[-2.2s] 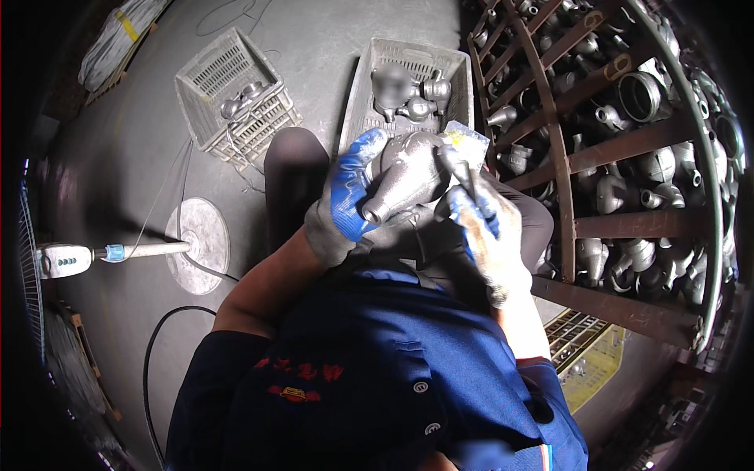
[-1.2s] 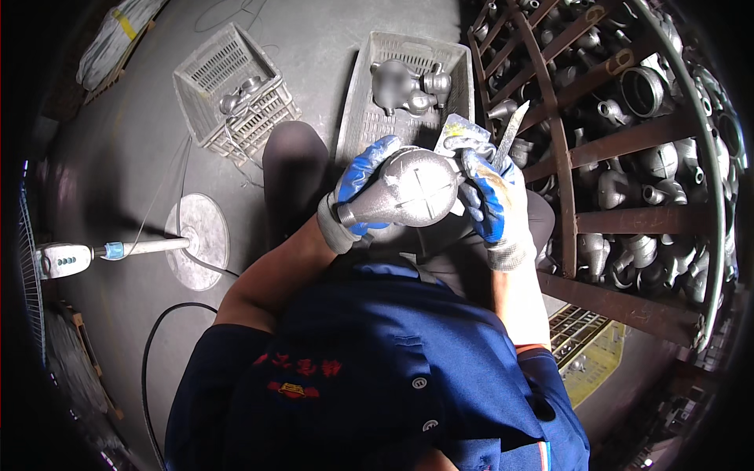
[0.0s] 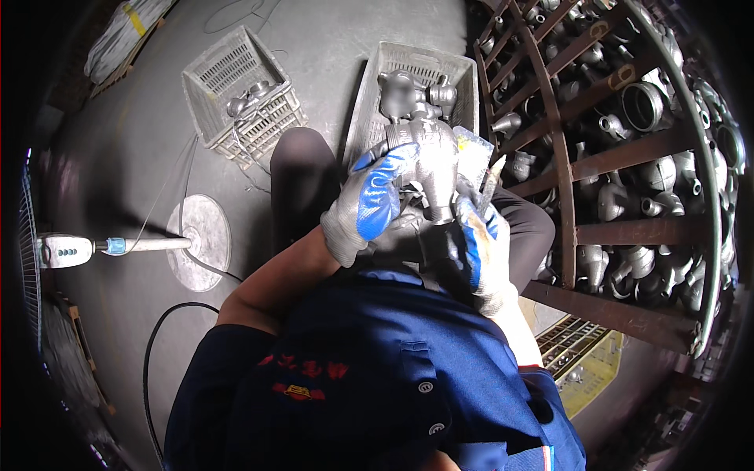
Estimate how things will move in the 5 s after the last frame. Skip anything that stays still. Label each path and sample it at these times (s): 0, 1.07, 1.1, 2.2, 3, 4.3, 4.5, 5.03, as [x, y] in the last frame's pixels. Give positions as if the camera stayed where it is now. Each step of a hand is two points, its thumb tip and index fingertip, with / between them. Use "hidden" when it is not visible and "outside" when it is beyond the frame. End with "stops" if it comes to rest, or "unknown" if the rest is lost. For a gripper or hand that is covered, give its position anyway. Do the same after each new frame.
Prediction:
silver metal valve casting: [426, 159] [418, 170] [418, 170] [424, 174] [419, 174] [645, 38] hidden hidden
thin metal putty knife: [490, 186] [501, 189] [501, 189] [508, 187] [509, 186] hidden hidden hidden
left hand: [423, 193]/[430, 149] [383, 134]/[413, 117] [382, 134]/[411, 116] [390, 141]/[418, 115] [383, 145]/[406, 126] [389, 128]/[409, 144] [383, 131]/[399, 143] [412, 146]/[412, 147]
right hand: [462, 202]/[452, 195] [454, 210]/[462, 175] [454, 210]/[462, 174] [460, 218]/[465, 183] [468, 212]/[465, 184] [680, 44]/[669, 43] unknown

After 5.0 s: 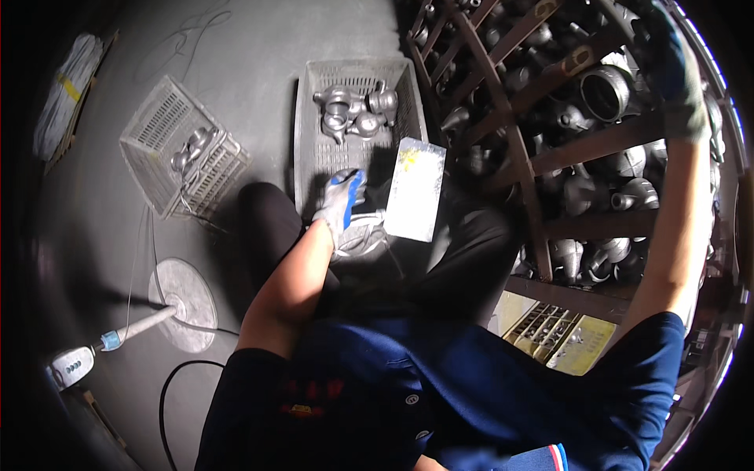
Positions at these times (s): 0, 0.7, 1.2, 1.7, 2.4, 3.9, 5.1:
silver metal valve casting: [382, 101] [382, 101] [382, 101] [382, 101] [378, 109] [384, 220] [356, 210]
thin metal putty knife: hidden [443, 174] [442, 180] [435, 159] [433, 154] [460, 129] [408, 231]
left hand: [362, 172]/[362, 171] [395, 187]/[394, 182] [396, 189]/[396, 183] [371, 147]/[369, 142] [385, 97]/[375, 97] [338, 201]/[391, 190] [352, 242]/[325, 189]
right hand: [659, 38]/[643, 25] [449, 186]/[444, 183] [446, 188]/[441, 181] [452, 172]/[438, 168] [451, 174]/[438, 167] [446, 163]/[432, 137] [443, 269]/[431, 242]

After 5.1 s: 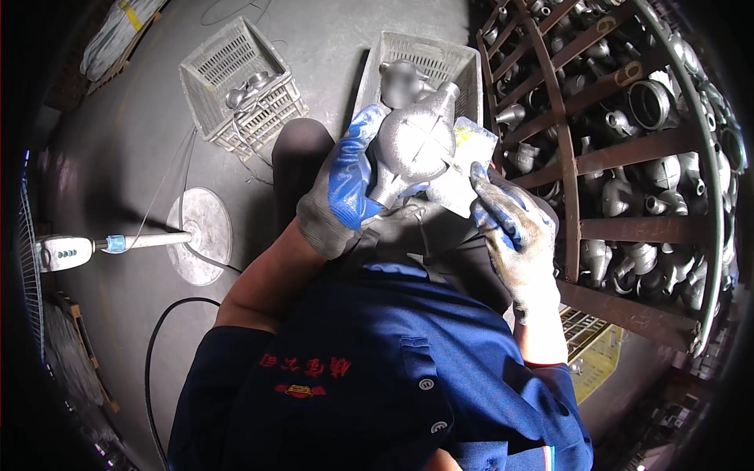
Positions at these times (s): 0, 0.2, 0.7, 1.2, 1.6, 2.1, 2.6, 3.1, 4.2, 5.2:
thin metal putty knife: [461, 171] [462, 174] [459, 180] [457, 184] [451, 196] [463, 160] [449, 167] [462, 162] [459, 173] [456, 175]
left hand: [408, 162]/[390, 119] [400, 155]/[397, 114] [387, 136]/[412, 118] [416, 187]/[377, 115] [419, 200]/[380, 115] [428, 203]/[387, 122] [427, 197]/[401, 125] [410, 165]/[416, 125] [414, 174]/[414, 116] [388, 156]/[406, 109]
right hand: [487, 217]/[481, 185] [485, 221]/[481, 187] [488, 230]/[478, 197] [488, 219]/[475, 196] [484, 217]/[461, 204] [494, 207]/[486, 173] [482, 217]/[477, 187] [489, 203]/[486, 177] [489, 226]/[480, 197] [477, 227]/[471, 192]

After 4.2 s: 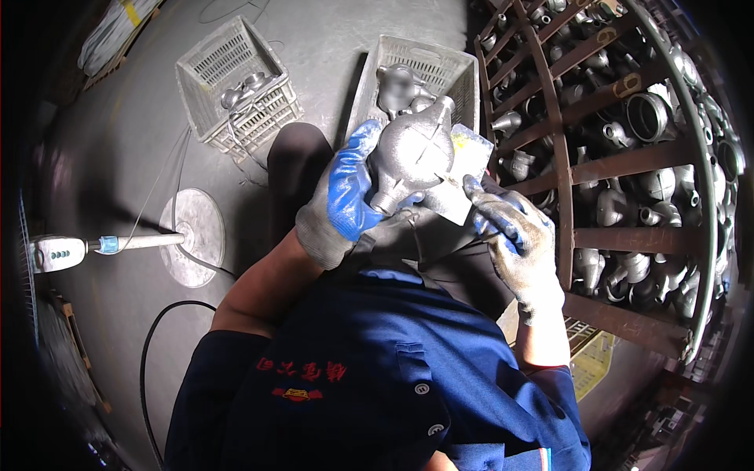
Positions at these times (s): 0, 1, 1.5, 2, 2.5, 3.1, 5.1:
thin metal putty knife: [457, 184] [454, 185] [453, 187] [444, 197] [459, 186] [461, 182] [458, 195]
left hand: [414, 186]/[415, 127] [388, 167]/[407, 119] [368, 132]/[403, 128] [374, 143]/[410, 123] [381, 158]/[416, 119] [378, 139]/[418, 127] [383, 160]/[417, 140]
right hand: [486, 237]/[478, 208] [474, 237]/[469, 203] [473, 232]/[471, 212] [476, 231]/[459, 210] [480, 221]/[475, 192] [482, 227]/[476, 202] [481, 238]/[480, 210]

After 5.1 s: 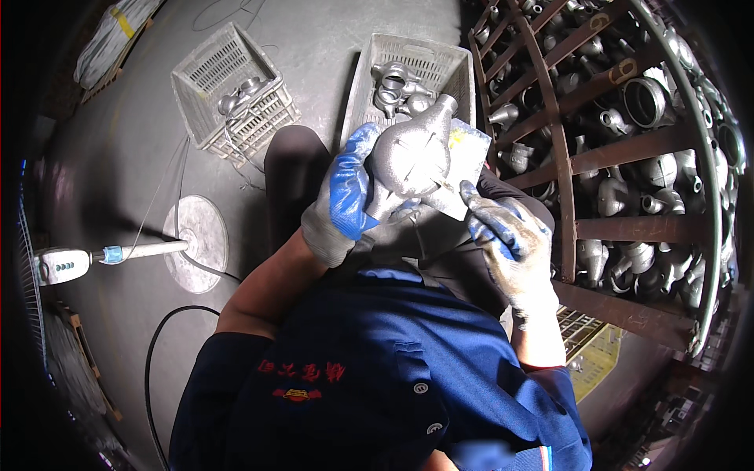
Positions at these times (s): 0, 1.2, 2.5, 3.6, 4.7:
silver metal valve casting: [411, 158] [410, 155] [443, 161] [431, 161] [446, 157]
thin metal putty knife: [452, 191] [433, 201] [532, 176] [523, 179] [532, 177]
left hand: [372, 159]/[409, 136] [387, 190]/[395, 136] [426, 188]/[423, 150] [405, 139]/[411, 128] [421, 190]/[428, 141]
right hand: [478, 233]/[475, 205] [468, 238]/[467, 217] [497, 171]/[494, 167] [480, 179]/[475, 167] [490, 178]/[488, 168]

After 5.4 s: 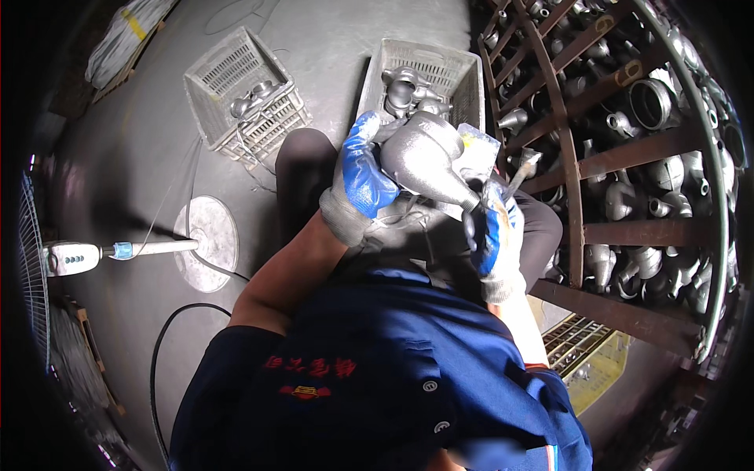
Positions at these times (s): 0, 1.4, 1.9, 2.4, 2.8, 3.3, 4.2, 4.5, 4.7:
silver metal valve casting: [424, 159] [393, 157] [573, 56] hidden hidden hidden hidden hidden hidden
silver metal valve casting: [399, 98] [399, 98] [399, 98] [399, 98] [399, 98] [399, 98] [413, 86] [430, 82] [428, 117]
thin metal putty knife: [518, 179] hidden hidden hidden hidden [543, 131] [518, 154] stops
left hand: [376, 113]/[431, 118] [406, 167]/[415, 143] [401, 115]/[440, 122] [367, 128]/[390, 135] [377, 132]/[399, 136] [383, 96]/[400, 98] [405, 65]/[416, 68] [415, 62]/[434, 68] [411, 110]/[421, 97]
right hand: [488, 190]/[471, 185] [429, 211]/[442, 167] [627, 55]/[610, 50] unknown

